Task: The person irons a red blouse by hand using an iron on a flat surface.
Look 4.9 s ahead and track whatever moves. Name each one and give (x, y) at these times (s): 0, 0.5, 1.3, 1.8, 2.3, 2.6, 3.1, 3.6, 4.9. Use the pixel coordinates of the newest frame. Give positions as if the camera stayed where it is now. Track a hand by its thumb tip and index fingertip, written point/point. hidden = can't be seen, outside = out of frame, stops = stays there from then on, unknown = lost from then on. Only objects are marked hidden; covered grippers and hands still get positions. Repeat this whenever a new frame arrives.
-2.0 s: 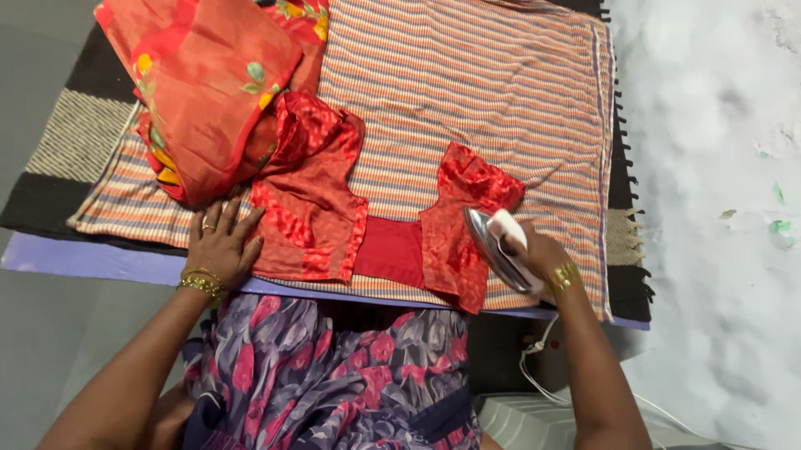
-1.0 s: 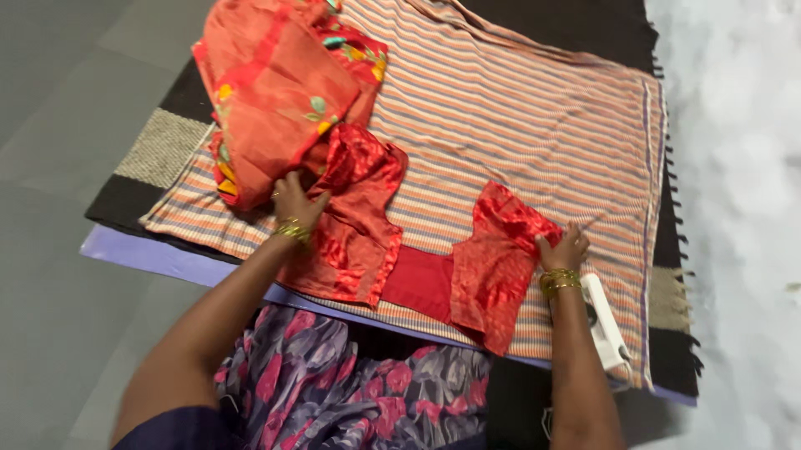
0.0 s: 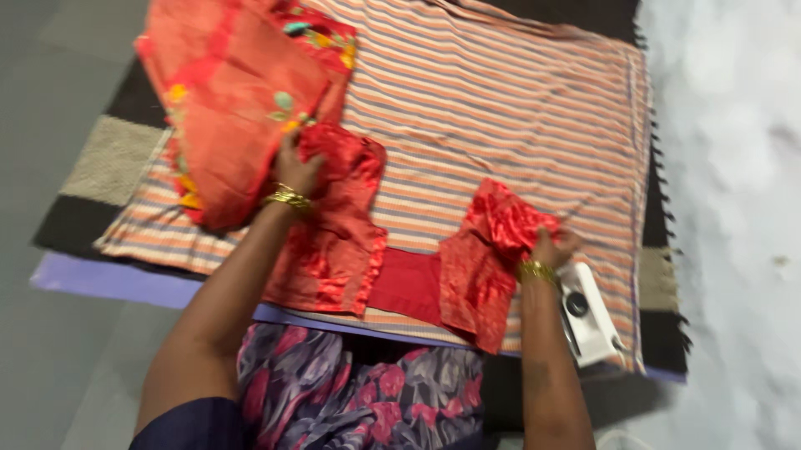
red blouse: (403, 269) (407, 271) (427, 289) (427, 294) (431, 301) (438, 307) (436, 336) (434, 314) (404, 209)
white and chrome iron: (583, 312) (583, 312) (583, 312) (583, 312) (583, 312) (583, 312) (583, 312) (583, 312) (563, 287)
left hand: (324, 155)/(301, 127) (400, 223)/(407, 204) (436, 294)/(446, 255) (404, 284)/(412, 269) (424, 301)/(436, 279) (424, 267)/(427, 261) (464, 260)/(462, 252) (455, 135)/(471, 111) (348, 276)/(347, 258)
right hand: (546, 222)/(557, 221) (514, 249)/(518, 242) (470, 286)/(468, 274) (485, 315)/(486, 301) (494, 314)/(490, 302) (506, 316)/(499, 304) (521, 301)/(520, 277) (598, 209)/(589, 184) (570, 255)/(594, 258)

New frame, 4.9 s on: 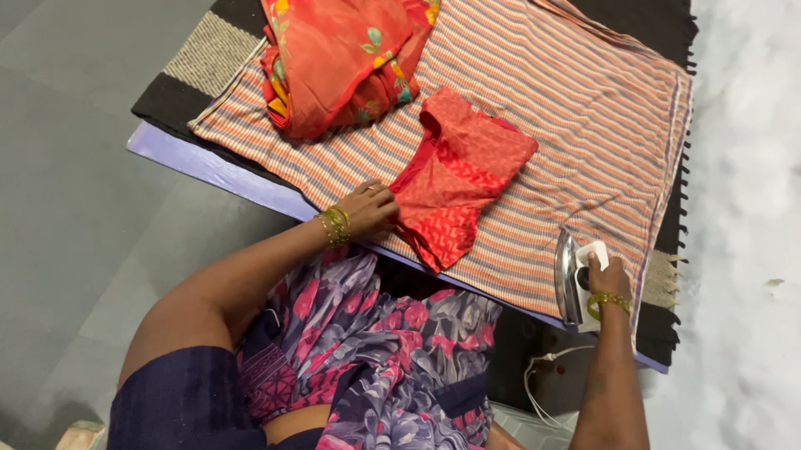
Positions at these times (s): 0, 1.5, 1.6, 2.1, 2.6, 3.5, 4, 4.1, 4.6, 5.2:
red blouse: (459, 175) (453, 178) (455, 177) (444, 177) (447, 178) (444, 162) (456, 178) (455, 176) (456, 177) (455, 169)
white and chrome iron: (581, 278) (438, 246) (435, 248) (479, 214) (485, 176) (478, 213) (437, 248) (439, 240) (422, 236) (444, 207)
left hand: (391, 230)/(394, 214) (376, 236)/(376, 224) (375, 236)/(375, 225) (376, 236)/(390, 218) (376, 233)/(391, 215) (377, 234)/(390, 215) (376, 209)/(371, 195) (376, 209)/(368, 196) (371, 206)/(377, 186) (382, 235)/(396, 217)
right hand: (590, 252)/(610, 260) (439, 236)/(461, 234) (435, 237)/(457, 237) (486, 193)/(505, 203) (490, 142)/(511, 148) (488, 186)/(498, 189) (441, 241)/(449, 226) (437, 229)/(451, 221) (425, 225)/(440, 214) (451, 195)/(466, 187)

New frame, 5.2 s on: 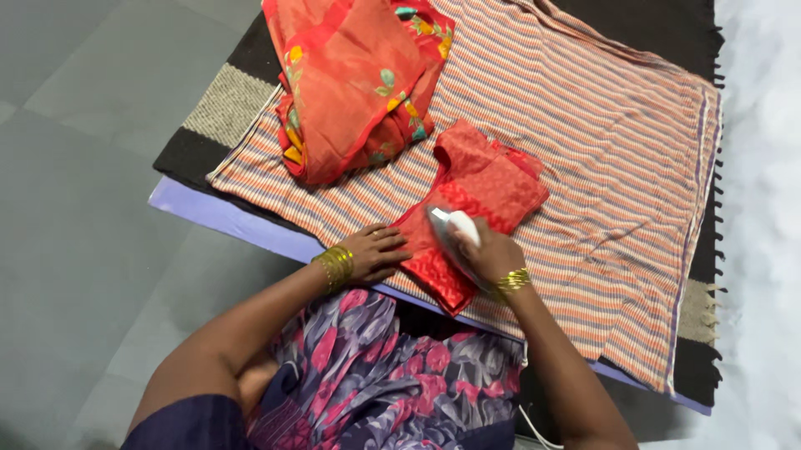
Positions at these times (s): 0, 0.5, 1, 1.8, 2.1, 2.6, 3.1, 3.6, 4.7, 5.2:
red blouse: (471, 204) (462, 212) (459, 213) (454, 212) (454, 209) (456, 209) (452, 211) (459, 204) (472, 208) (480, 207)
white and chrome iron: (459, 243) (498, 222) (489, 213) (480, 189) (472, 175) (463, 160) (470, 170) (492, 185) (585, 301) (589, 305)
left hand: (394, 273)/(409, 253) (395, 270)/(409, 252) (395, 270)/(409, 252) (395, 269)/(409, 252) (395, 269)/(409, 252) (396, 267)/(409, 250) (394, 266)/(406, 249) (394, 264)/(406, 247) (442, 280)/(443, 269) (446, 275)/(463, 262)
right hand: (467, 231)/(483, 221) (509, 204)/(526, 201) (498, 196)/(514, 181) (485, 166)/(499, 163) (476, 151)/(492, 143) (461, 133)/(475, 130) (476, 134)/(491, 134) (501, 162)/(517, 158) (600, 276)/(616, 286) (605, 281)/(621, 288)

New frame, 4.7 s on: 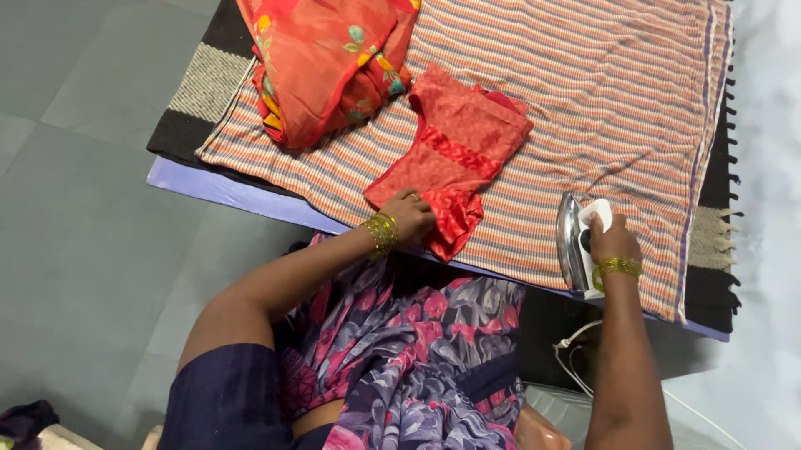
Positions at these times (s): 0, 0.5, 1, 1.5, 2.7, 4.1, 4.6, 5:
red blouse: (453, 159) (461, 158) (505, 143) (579, 84) (398, 181) stops
white and chrome iron: (582, 244) (586, 246) (582, 248) (576, 249) (468, 188) (469, 224) (456, 182) (400, 184)
left hand: (430, 235)/(431, 225) (435, 231)/(450, 215) (527, 122)/(518, 122) outside/(575, 2) (327, 155)/(313, 143) (359, 181)/(354, 146) (358, 174)/(347, 142) (347, 165)/(339, 136)
right hand: (594, 215)/(614, 224) (599, 218)/(618, 226) (596, 220)/(612, 229) (594, 223)/(607, 226) (478, 157)/(494, 164) (471, 199)/(498, 200) (461, 169)/(475, 155) (400, 175)/(412, 158)

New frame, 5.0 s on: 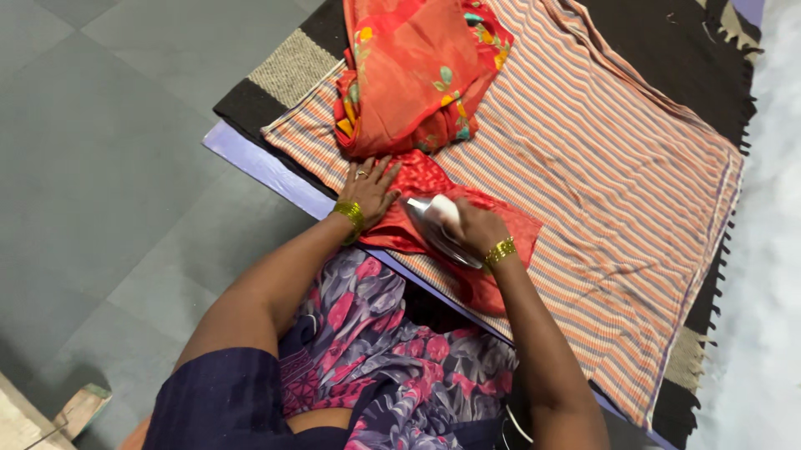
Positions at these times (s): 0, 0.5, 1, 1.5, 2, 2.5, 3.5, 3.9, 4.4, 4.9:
white and chrome iron: (441, 226) (435, 227) (514, 288) (518, 244) (490, 295) (518, 237) (474, 216) (484, 272) (508, 244) (501, 298)
left hand: (396, 191)/(397, 162) (402, 191)/(403, 162) (407, 226)/(412, 174) (411, 227)/(418, 182) (411, 230)/(415, 185) stops
right hand: (445, 219)/(459, 205) (437, 212)/(451, 199) (520, 268)/(542, 273) (536, 223)/(547, 231) (499, 273)/(521, 277) (532, 206)/(542, 221) (487, 185)/(505, 193) (495, 250)/(514, 258) (525, 218)/(538, 229) (515, 276)/(532, 284)

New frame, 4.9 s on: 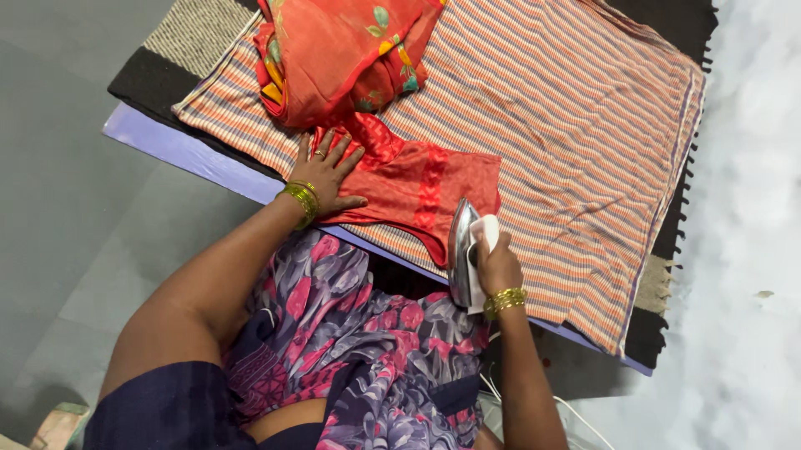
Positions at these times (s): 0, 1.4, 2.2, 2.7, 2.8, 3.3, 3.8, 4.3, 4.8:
white and chrome iron: (472, 255) (492, 181) (487, 185) (464, 227) (475, 203) (459, 258) (495, 185) (474, 201) (465, 243)
left hand: (366, 203)/(362, 147) (362, 200)/(358, 145) (364, 198)/(359, 143) (365, 201)/(360, 146) (365, 200)/(360, 145) (367, 202)/(361, 147) (365, 199)/(358, 146) (365, 203)/(358, 150) (345, 153)/(305, 133)
right hand: (482, 231)/(501, 237) (507, 156)/(518, 163) (502, 150)/(516, 157) (475, 203)/(494, 208) (490, 174)/(503, 181) (473, 237)/(487, 237) (508, 150)/(519, 162) (488, 176)/(496, 184) (473, 221)/(492, 220)

